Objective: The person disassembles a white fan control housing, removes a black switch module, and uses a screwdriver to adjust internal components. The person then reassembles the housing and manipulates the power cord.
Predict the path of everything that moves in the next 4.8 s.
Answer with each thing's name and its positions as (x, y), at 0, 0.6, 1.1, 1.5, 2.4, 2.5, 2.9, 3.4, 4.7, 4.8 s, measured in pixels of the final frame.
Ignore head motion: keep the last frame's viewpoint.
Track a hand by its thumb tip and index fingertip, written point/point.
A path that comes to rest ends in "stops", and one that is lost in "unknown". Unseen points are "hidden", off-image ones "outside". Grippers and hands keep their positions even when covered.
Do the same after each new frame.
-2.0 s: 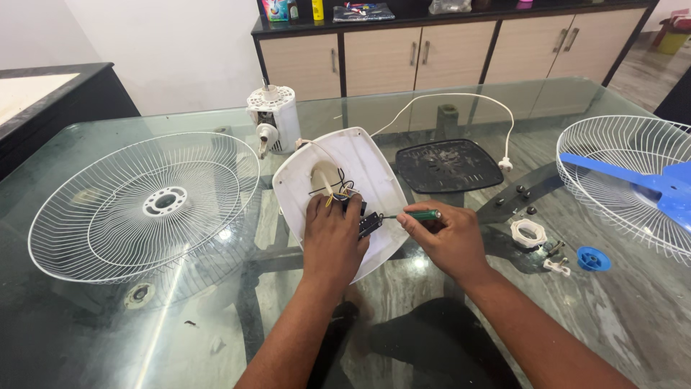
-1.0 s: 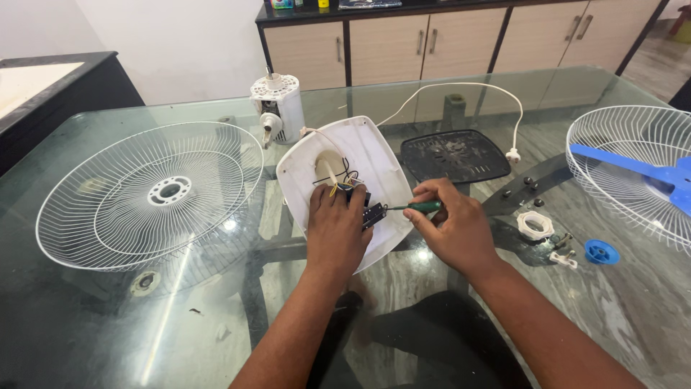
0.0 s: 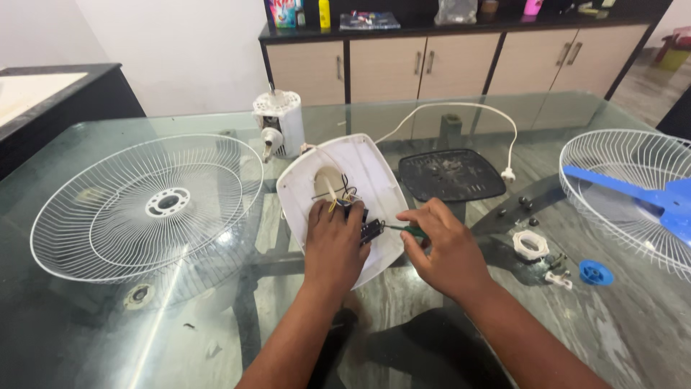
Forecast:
green-handled screwdriver: (411, 229) (414, 238) (416, 241) (423, 235) (371, 287) (370, 289) (367, 287) (370, 288) (506, 200) (504, 200)
right hand: (402, 237)/(400, 215) (400, 240)/(403, 223) (400, 239)/(403, 233) (402, 234)/(408, 228) (377, 294)/(364, 277) (377, 296)/(363, 278) (370, 295)/(363, 281) (365, 294)/(360, 284) (501, 218)/(502, 210) (501, 218)/(501, 210)

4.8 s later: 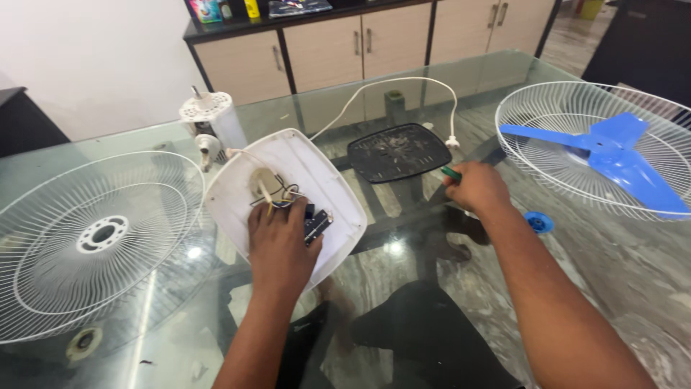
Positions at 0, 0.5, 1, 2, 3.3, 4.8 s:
white fan control housing: (285, 203) (282, 202) (270, 202) (274, 214) (275, 221) (290, 219)
black switch module with blue buttons and wires: (315, 225) (314, 223) (317, 224) (309, 241) (312, 242) (320, 241)
green-handled screwdriver: (450, 173) (455, 152) (360, 221) (336, 252) (340, 257) (347, 247)
left hand: (321, 239)/(305, 199) (324, 230)/(304, 202) (311, 210)/(298, 196) (269, 210)/(265, 202) (290, 212)/(275, 200) (257, 215)/(230, 192)
right hand: (450, 191)/(449, 183) (433, 157)/(437, 154) (351, 225)/(341, 208) (336, 247)/(318, 225) (352, 247)/(319, 225) (348, 242)/(332, 224)

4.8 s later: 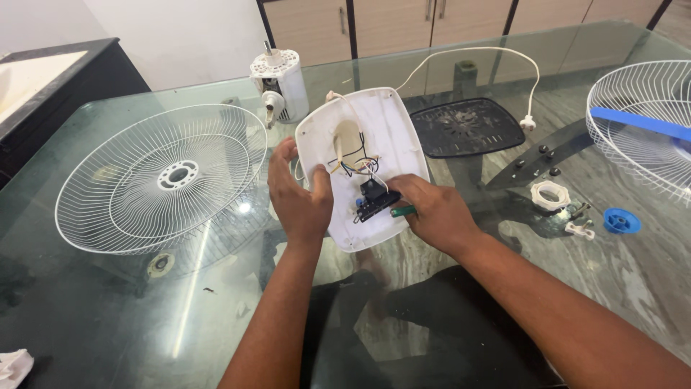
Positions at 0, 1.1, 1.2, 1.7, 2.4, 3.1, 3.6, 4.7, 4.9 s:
white fan control housing: (362, 169) (361, 162) (362, 160) (357, 151) (357, 151) (357, 151) (357, 151) (352, 171) (370, 164)
black switch module with blue buttons and wires: (377, 202) (419, 153) (423, 149) (439, 150) (389, 187) (392, 186) (330, 150) (238, 151) (262, 152)
green-handled screwdriver: (403, 211) (456, 179) (462, 178) (474, 185) (431, 213) (438, 198) (428, 193) (441, 174) (460, 163)
left hand: (319, 169)/(296, 144) (314, 165)/(296, 143) (313, 164)/(296, 142) (319, 168)/(301, 135) (367, 182)/(373, 132) (391, 195)/(393, 144) (344, 160)/(325, 130) (237, 143)/(255, 148) (266, 148)/(280, 167)
right hand: (404, 206)/(391, 186) (431, 163)/(438, 136) (436, 161)/(445, 133) (446, 162)/(467, 136) (401, 202)/(412, 165) (407, 196)/(406, 154) (399, 191)/(404, 149) (428, 171)/(432, 159) (443, 155)/(449, 149)

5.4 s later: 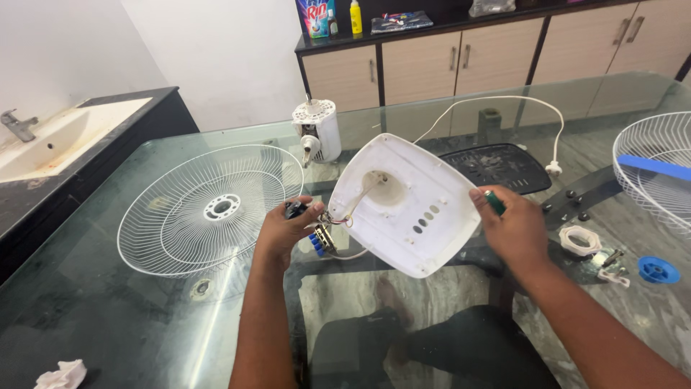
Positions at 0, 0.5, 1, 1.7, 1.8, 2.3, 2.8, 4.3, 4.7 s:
white fan control housing: (404, 205) (401, 210) (399, 210) (415, 214) (415, 212) stops
black switch module with blue buttons and wires: (320, 238) (323, 268) (323, 268) (323, 237) (322, 238) (321, 232) (325, 237) (302, 241) (302, 241)
green-handled screwdriver: (494, 202) (501, 202) (479, 215) (495, 202) (495, 202) (492, 206) (492, 207) (469, 214) (470, 210)
left hand: (320, 206)/(312, 201) (326, 197)/(306, 219) (399, 253)/(374, 234) (341, 244)/(335, 221) (341, 235)/(341, 222) (338, 224)/(340, 218) (340, 230)/(345, 212) (387, 226)/(380, 216) (416, 255)/(414, 228)
right hand: (472, 192)/(478, 192) (474, 192)/(482, 190) (452, 213)/(471, 201) (475, 194)/(487, 194) (474, 195)/(486, 195) (473, 199)/(483, 195) (472, 199)/(481, 195) (454, 210)/(467, 201) (456, 209)/(461, 200)

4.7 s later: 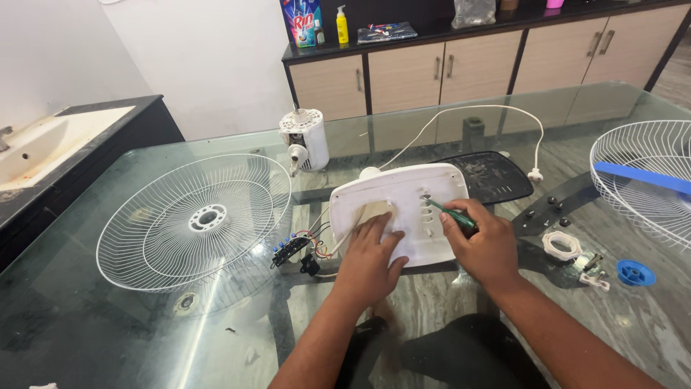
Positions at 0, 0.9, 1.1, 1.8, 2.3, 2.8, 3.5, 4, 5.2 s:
green-handled screwdriver: (457, 216) (458, 223) (448, 216) (449, 226) (455, 217) (476, 197) (482, 199) (480, 199) (456, 209)
left hand: (404, 261)/(402, 235) (391, 253)/(395, 233) stops
right hand: (442, 215)/(447, 206) (441, 220)/(442, 208) (440, 221)/(439, 204) (437, 231)/(440, 220) (446, 220)/(448, 210) (469, 199)/(473, 188) (476, 201)/(479, 190) (472, 200)/(478, 189) (447, 210)/(447, 201)

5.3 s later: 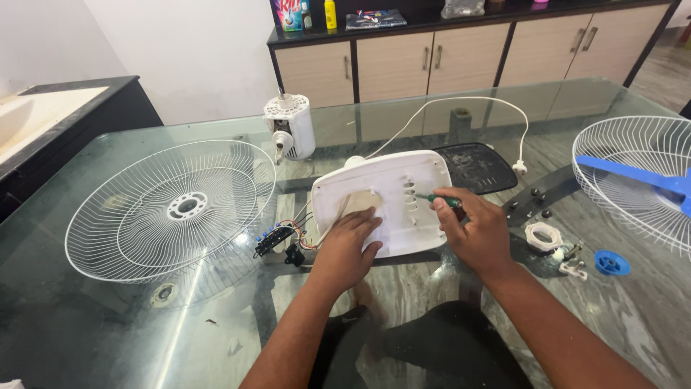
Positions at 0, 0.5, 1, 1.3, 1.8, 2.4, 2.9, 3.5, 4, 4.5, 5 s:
green-handled screwdriver: (445, 201) (446, 196) (439, 200) (443, 196) (438, 202) (435, 206) (442, 209) (430, 217) (443, 211) (425, 214) (424, 221)
right hand: (436, 201)/(437, 190) (441, 199)/(440, 186) (432, 204)/(431, 187) (435, 201)/(435, 188) (429, 206)/(430, 191) (428, 209)/(427, 197) (428, 211)/(431, 203) (421, 220)/(419, 210) (431, 212)/(432, 206) (418, 218)/(418, 206) (414, 226)/(406, 204)

